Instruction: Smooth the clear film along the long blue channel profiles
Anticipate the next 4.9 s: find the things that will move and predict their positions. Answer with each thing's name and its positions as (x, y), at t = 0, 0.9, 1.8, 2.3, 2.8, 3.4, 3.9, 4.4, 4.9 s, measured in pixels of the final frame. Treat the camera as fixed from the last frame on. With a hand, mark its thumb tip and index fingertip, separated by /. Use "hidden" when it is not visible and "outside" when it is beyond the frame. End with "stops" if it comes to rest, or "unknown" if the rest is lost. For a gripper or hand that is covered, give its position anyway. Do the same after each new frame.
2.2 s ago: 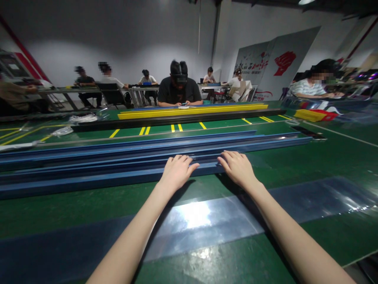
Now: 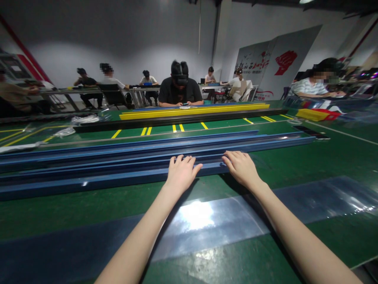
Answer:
clear protective film strip: (134, 174) (134, 173) (135, 173) (137, 173) (140, 171) (143, 169) stops
left hand: (201, 165)/(196, 161) (200, 166)/(199, 160) (198, 165)/(194, 161) (213, 172)/(210, 167) (217, 169)/(219, 162) (213, 168)/(211, 161) (214, 169)/(214, 162) stops
right hand: (223, 158)/(223, 157) (215, 166)/(213, 160) (216, 165)/(216, 157) (247, 153)/(246, 159) (245, 150)/(242, 164) unknown

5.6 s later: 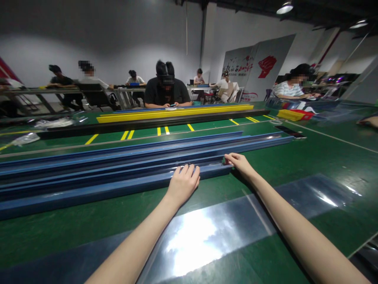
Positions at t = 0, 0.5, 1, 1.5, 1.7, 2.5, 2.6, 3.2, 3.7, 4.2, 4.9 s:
right hand: (225, 155)/(227, 163) (224, 159)/(226, 163) (223, 159)/(226, 164) (223, 161)/(227, 166) stops

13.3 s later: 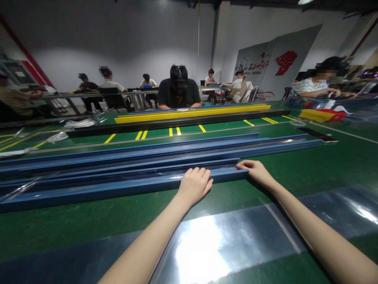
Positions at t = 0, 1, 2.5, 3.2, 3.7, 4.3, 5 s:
left hand: (211, 180)/(206, 178) (211, 180)/(207, 178) (210, 179)/(206, 178) (196, 179)/(195, 175) (193, 180)/(192, 175) (191, 181)/(186, 176) (193, 181)/(186, 177)
right hand: (238, 166)/(237, 169) (229, 169)/(233, 173) (222, 175)/(226, 177) (228, 171)/(233, 174) (233, 171)/(233, 171) (232, 172)/(232, 171) (221, 173)/(224, 172)

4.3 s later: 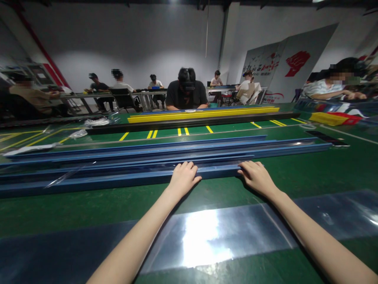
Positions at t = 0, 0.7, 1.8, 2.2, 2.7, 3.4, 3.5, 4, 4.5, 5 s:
right hand: (239, 171)/(238, 170) (228, 171)/(231, 171) (218, 172)/(220, 168) stops

